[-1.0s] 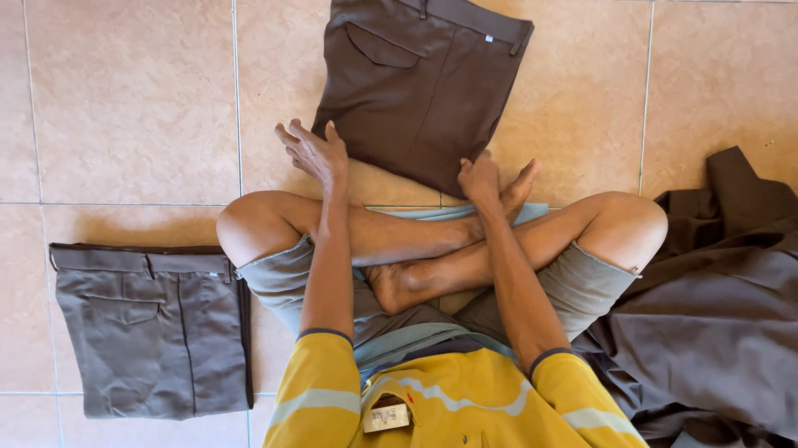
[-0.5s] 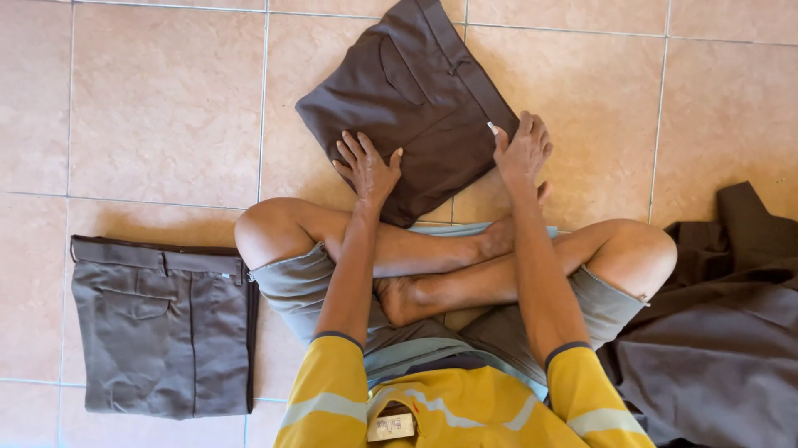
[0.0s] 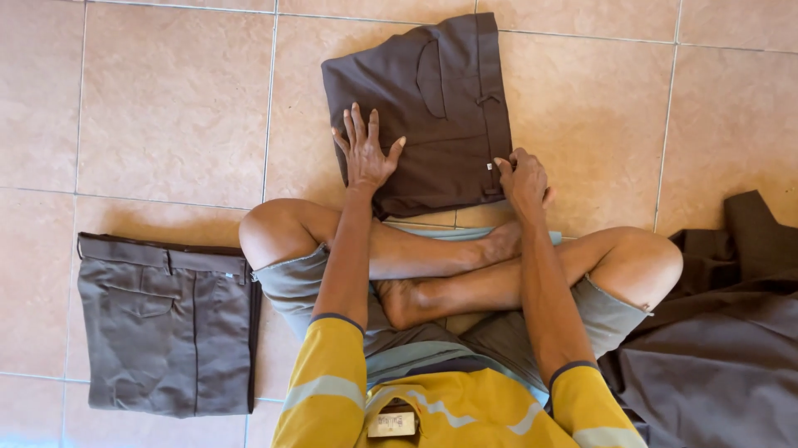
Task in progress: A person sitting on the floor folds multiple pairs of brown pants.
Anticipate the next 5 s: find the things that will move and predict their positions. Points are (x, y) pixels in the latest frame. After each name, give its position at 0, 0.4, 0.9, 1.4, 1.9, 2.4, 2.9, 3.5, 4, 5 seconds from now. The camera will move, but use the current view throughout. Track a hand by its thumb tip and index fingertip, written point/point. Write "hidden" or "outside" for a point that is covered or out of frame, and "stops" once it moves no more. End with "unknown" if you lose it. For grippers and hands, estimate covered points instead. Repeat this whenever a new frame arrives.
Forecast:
folded dark brown pants: (419, 116) (433, 117) (438, 120) (433, 117) (430, 107) (432, 108) (435, 104) (432, 117) (433, 127) (432, 130)
left hand: (405, 139)/(373, 112) (418, 154)/(387, 121) (433, 216)/(409, 161) (345, 160)/(345, 149) (384, 180)/(366, 173) (374, 193)/(370, 176) (372, 200)/(372, 196) (369, 152)/(348, 150) (365, 141)/(348, 149) (359, 143)/(348, 149)
right hand: (496, 161)/(510, 164) (483, 153)/(515, 125) (475, 161)/(504, 130) (531, 130)/(542, 134) (502, 139)/(518, 134) (467, 183)/(471, 165) (494, 190)/(490, 193) (499, 147)/(519, 152) (511, 139)/(518, 152) (506, 147)/(516, 155)

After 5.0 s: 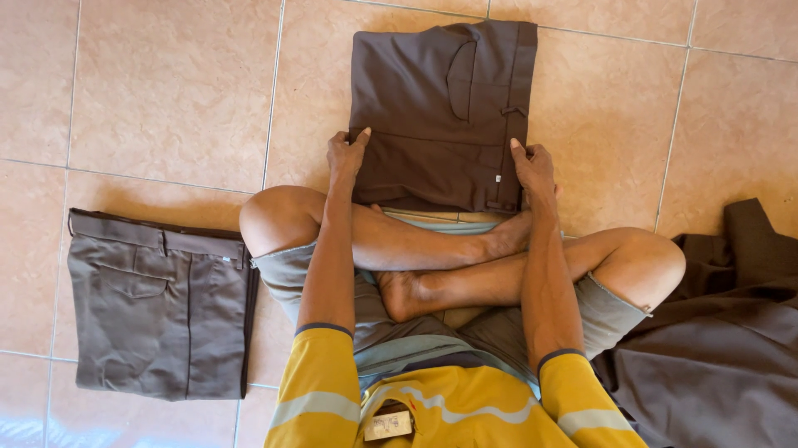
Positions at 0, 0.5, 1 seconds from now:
right hand: (514, 141)/(523, 150) (507, 140)/(520, 143) (512, 127)/(519, 129)

